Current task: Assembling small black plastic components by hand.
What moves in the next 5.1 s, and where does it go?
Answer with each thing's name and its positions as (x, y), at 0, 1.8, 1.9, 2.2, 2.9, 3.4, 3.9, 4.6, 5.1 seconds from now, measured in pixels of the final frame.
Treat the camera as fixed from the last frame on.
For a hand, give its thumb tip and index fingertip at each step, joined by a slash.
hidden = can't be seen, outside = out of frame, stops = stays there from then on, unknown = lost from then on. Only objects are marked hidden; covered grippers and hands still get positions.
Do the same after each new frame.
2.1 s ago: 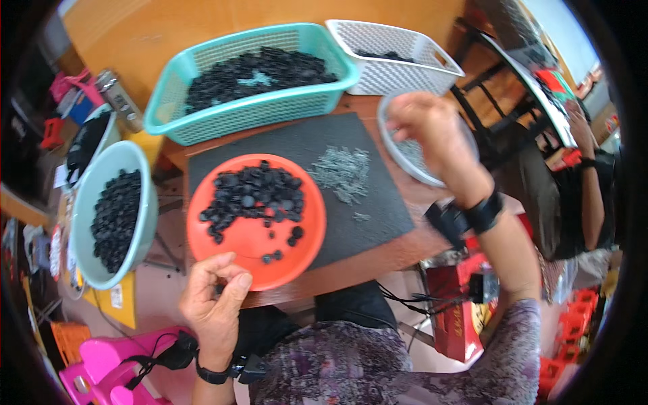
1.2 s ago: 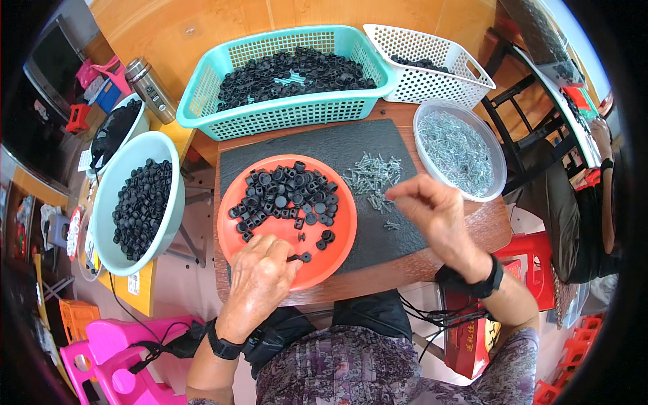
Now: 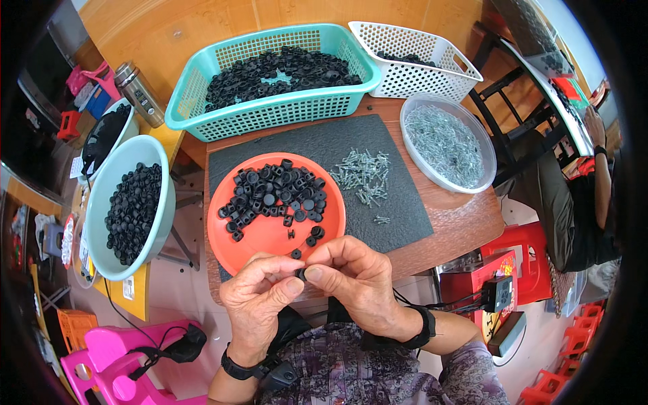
small black plastic disc: (301, 273) (285, 269) (285, 269) (284, 269) (283, 269) (291, 271) (291, 271) (286, 270) (262, 268)
small metal spring: hidden hidden hidden hidden (366, 214) (298, 268) (297, 269) (280, 266) (270, 265)
right hand: (313, 272)/(312, 263) (394, 215)/(394, 207) (392, 216)/(392, 208) (381, 213)/(386, 208) (377, 206)/(371, 209) (313, 269)/(304, 263) (306, 270)/(307, 262) (296, 276)/(296, 266) (317, 231)/(309, 220)

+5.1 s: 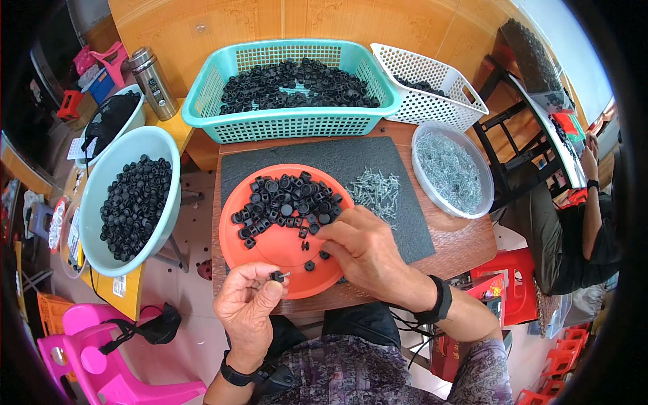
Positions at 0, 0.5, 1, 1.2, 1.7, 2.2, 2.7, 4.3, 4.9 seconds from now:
small black plastic disc: (276, 276) (273, 275) (273, 273) (270, 271) (275, 272) (273, 271) (282, 279) (306, 288) (307, 290)
black plastic housing: (303, 233) (303, 233) (294, 238) (284, 252) (291, 276) (286, 283) (307, 286) (318, 283) (317, 283)
left hand: (278, 281)/(269, 271) (274, 279)/(266, 270) (274, 278)/(266, 268) (271, 276)/(264, 264) (276, 278)/(269, 265) (270, 276)/(266, 264) (279, 285)/(276, 273) (315, 297)/(298, 285) (316, 296)/(301, 286)
right hand: (331, 243)/(325, 232) (320, 238)/(318, 231) (308, 243)/(305, 237) (296, 258)/(297, 250) (295, 284)/(299, 268) (299, 294)/(295, 272) (306, 300)/(316, 280) (330, 282)/(315, 267) (328, 283)/(319, 267)

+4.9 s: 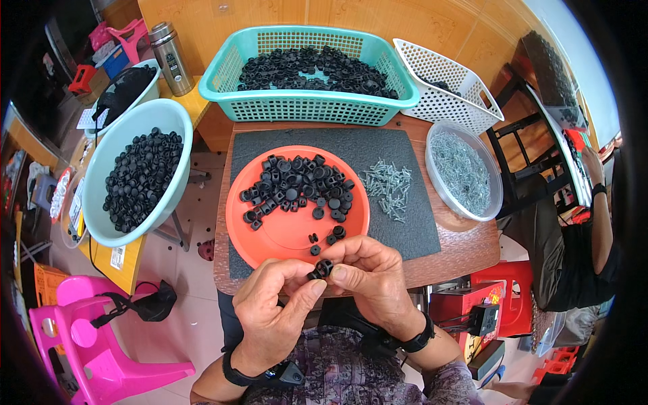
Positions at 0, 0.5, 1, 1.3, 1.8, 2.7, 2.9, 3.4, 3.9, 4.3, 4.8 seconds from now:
black plastic housing: (324, 267) (324, 268) (323, 270) (321, 275) (320, 279) (325, 284) (323, 288) (322, 290) (332, 291) (326, 285) (322, 268)
left hand: (322, 281)/(306, 270) (324, 282)/(309, 271) (320, 284)/(308, 272) (322, 290)/(309, 262) (324, 294)/(311, 263) (337, 300)/(322, 271) (334, 302)/(317, 277) (337, 306)/(314, 282) (342, 308)/(326, 272) (332, 302)/(317, 266) (313, 274)/(322, 259)
right hand: (334, 270)/(327, 252) (335, 272)/(329, 255) (333, 269)/(328, 256) (331, 276)/(328, 263) (331, 282)/(327, 270) (333, 286)/(332, 274) (329, 291)/(331, 280) (329, 293)/(333, 283) (345, 299)/(342, 282) (342, 290)/(342, 273) (341, 269)/(344, 265)

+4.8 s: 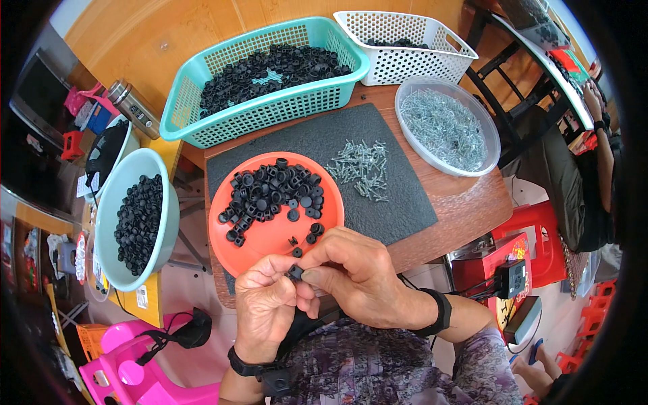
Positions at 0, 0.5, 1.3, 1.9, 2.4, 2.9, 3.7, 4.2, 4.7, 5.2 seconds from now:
black plastic housing: (295, 272) (295, 279) (297, 279) (298, 276) (314, 259) hidden hidden hidden hidden hidden
left hand: (284, 281)/(298, 262) (297, 290)/(293, 278) (309, 285)/(285, 268) (315, 283)/(293, 267) (317, 285)/(303, 256) (280, 274)/(268, 259) (293, 242)/(290, 230) (294, 248)/(291, 239) (278, 252)/(281, 239) (273, 255)/(279, 248)
right hand: (313, 270)/(315, 266) (306, 279)/(312, 279) (303, 295)/(303, 275) (306, 269)/(304, 270) (326, 243)/(321, 261) (403, 87)/(400, 101) (387, 156)/(385, 155) (391, 198)/(391, 190) (385, 202)/(388, 199) (388, 200)/(386, 195)

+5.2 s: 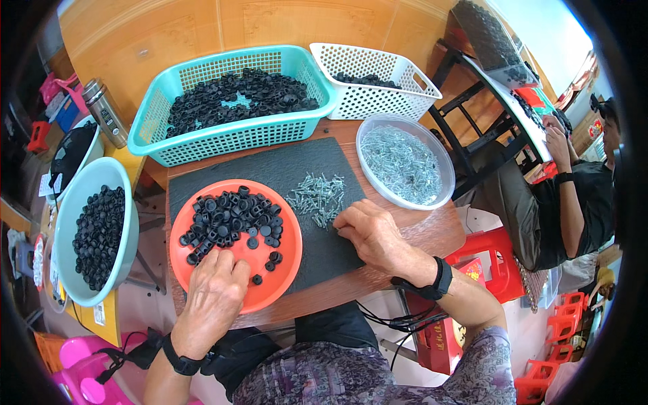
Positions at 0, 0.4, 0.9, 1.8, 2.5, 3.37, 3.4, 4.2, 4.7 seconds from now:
small metal spring: hidden hidden (331, 232) (326, 253) (333, 220) (333, 224) (333, 224) (334, 233) (343, 257)
left hand: (233, 280)/(239, 274) (236, 281)/(234, 274) (245, 274)/(244, 259) (320, 255)/(319, 250) (329, 233)/(320, 234) (330, 236)/(327, 230) (329, 234)/(326, 228) (325, 231)/(323, 235) (315, 259)/(315, 257)
right hand: (345, 231)/(342, 226) (348, 226)/(342, 215) (337, 232)/(331, 222) (332, 250)/(326, 231) (339, 228)/(339, 214) (341, 227)/(339, 214) (341, 227)/(339, 214) (340, 240)/(339, 227) (351, 251)/(351, 245)

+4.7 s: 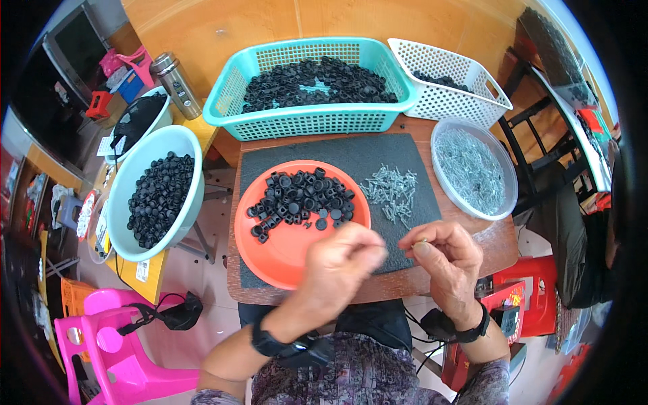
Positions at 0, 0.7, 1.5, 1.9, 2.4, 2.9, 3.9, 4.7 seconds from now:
small black plastic disc: hidden (318, 259) (335, 262) (336, 265) (332, 269) (322, 270) (323, 270) (317, 268)
small metal spring: (408, 250) (399, 245) (339, 265) (339, 264) (337, 268) (334, 271) hidden hidden
left hand: (381, 248)/(381, 247) (312, 263)/(313, 256) (333, 265)/(327, 258) (327, 259)/(330, 254) (326, 267)/(331, 256) (313, 272)/(319, 259) (324, 277)/(313, 261) (314, 275)/(311, 259)
right hand: (417, 246)/(418, 240) (405, 250)/(403, 245) (347, 274)/(347, 267) (346, 269)/(345, 262) (343, 277)/(343, 265) (346, 275)/(348, 265) (342, 280)/(343, 268) (332, 286)/(332, 259)

